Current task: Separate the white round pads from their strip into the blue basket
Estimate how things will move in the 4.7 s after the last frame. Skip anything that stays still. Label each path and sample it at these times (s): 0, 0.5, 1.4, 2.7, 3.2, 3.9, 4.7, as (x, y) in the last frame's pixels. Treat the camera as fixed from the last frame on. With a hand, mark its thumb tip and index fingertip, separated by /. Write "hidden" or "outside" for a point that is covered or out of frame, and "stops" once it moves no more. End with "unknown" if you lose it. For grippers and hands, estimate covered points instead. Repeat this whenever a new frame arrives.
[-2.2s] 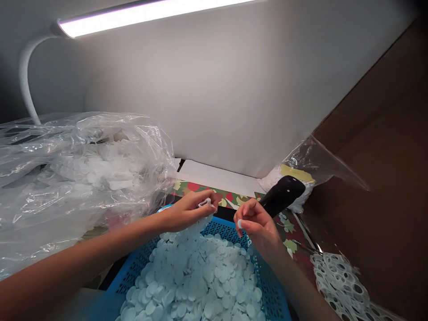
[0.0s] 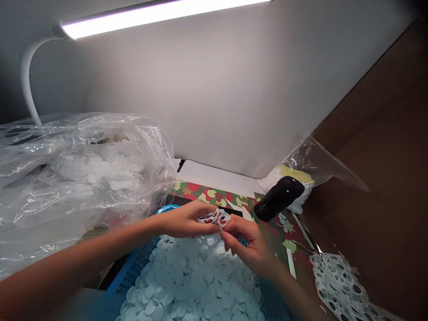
white perforated strip, mostly emptied: (217, 220) (215, 236) (215, 220) (216, 215) (219, 217) (216, 223) (217, 219)
left hand: (222, 230)/(216, 232) (220, 225)/(212, 234) (221, 229)/(218, 231) (222, 225)/(215, 228) (220, 231)/(216, 233) (211, 222)/(212, 230) (213, 221)/(212, 227)
right hand: (223, 234)/(224, 245) (236, 246)/(249, 257) (223, 235)/(223, 246) (232, 220)/(239, 221) (226, 232)/(233, 240) (233, 240)/(239, 252) (234, 243)/(243, 253)

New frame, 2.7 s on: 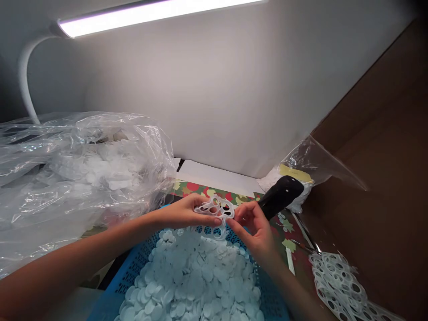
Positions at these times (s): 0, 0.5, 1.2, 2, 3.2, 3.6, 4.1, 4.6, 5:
white perforated strip, mostly emptied: (215, 214) (218, 217) (215, 223) (216, 219) (211, 215) (211, 217) (211, 218) (212, 212) (194, 198)
left hand: (221, 225)/(214, 227) (219, 231)/(215, 232) (210, 222)/(211, 230) (213, 220)/(211, 226) (218, 233)/(216, 237) (214, 235)/(213, 238) (214, 238)/(212, 243) (204, 226)/(204, 226) (201, 195)/(196, 197)
right hand: (232, 219)/(239, 220) (225, 231)/(233, 240) (232, 239)/(238, 251) (233, 242)/(242, 252) (224, 238)/(225, 235) (221, 235)/(219, 238) (218, 237)/(208, 238) (227, 240)/(227, 246) (237, 234)/(240, 245)

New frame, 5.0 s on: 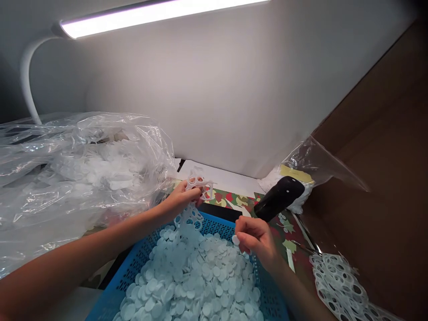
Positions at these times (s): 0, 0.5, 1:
white perforated strip, mostly emptied: (194, 198) (208, 203) (225, 200)
left hand: (201, 195)/(196, 197) (208, 204)/(220, 195) (206, 197)/(218, 201)
right hand: (237, 234)/(240, 245) (220, 243)/(211, 226) (250, 212)/(249, 190)

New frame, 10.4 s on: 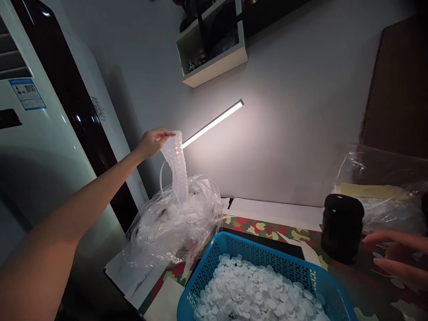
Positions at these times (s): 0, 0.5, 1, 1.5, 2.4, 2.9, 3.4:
long translucent strip full of round pads: (178, 168) (216, 161) (256, 182) (252, 181) (244, 190) (260, 309) hidden
left hand: (171, 136)/(177, 136) (216, 137)/(220, 130) (246, 156)/(258, 148) (242, 164)/(253, 151) (218, 184)/(235, 171) unknown

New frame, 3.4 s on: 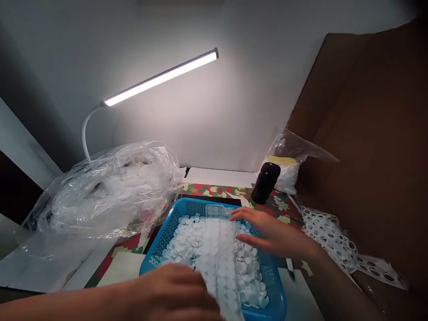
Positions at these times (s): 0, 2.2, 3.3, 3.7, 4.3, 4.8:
long translucent strip full of round pads: hidden (224, 263) (217, 261) (211, 267) (213, 264) (216, 267)
right hand: (242, 240)/(231, 222) (228, 221)/(229, 217) (229, 220)/(232, 219) (217, 267)/(219, 247) outside outside

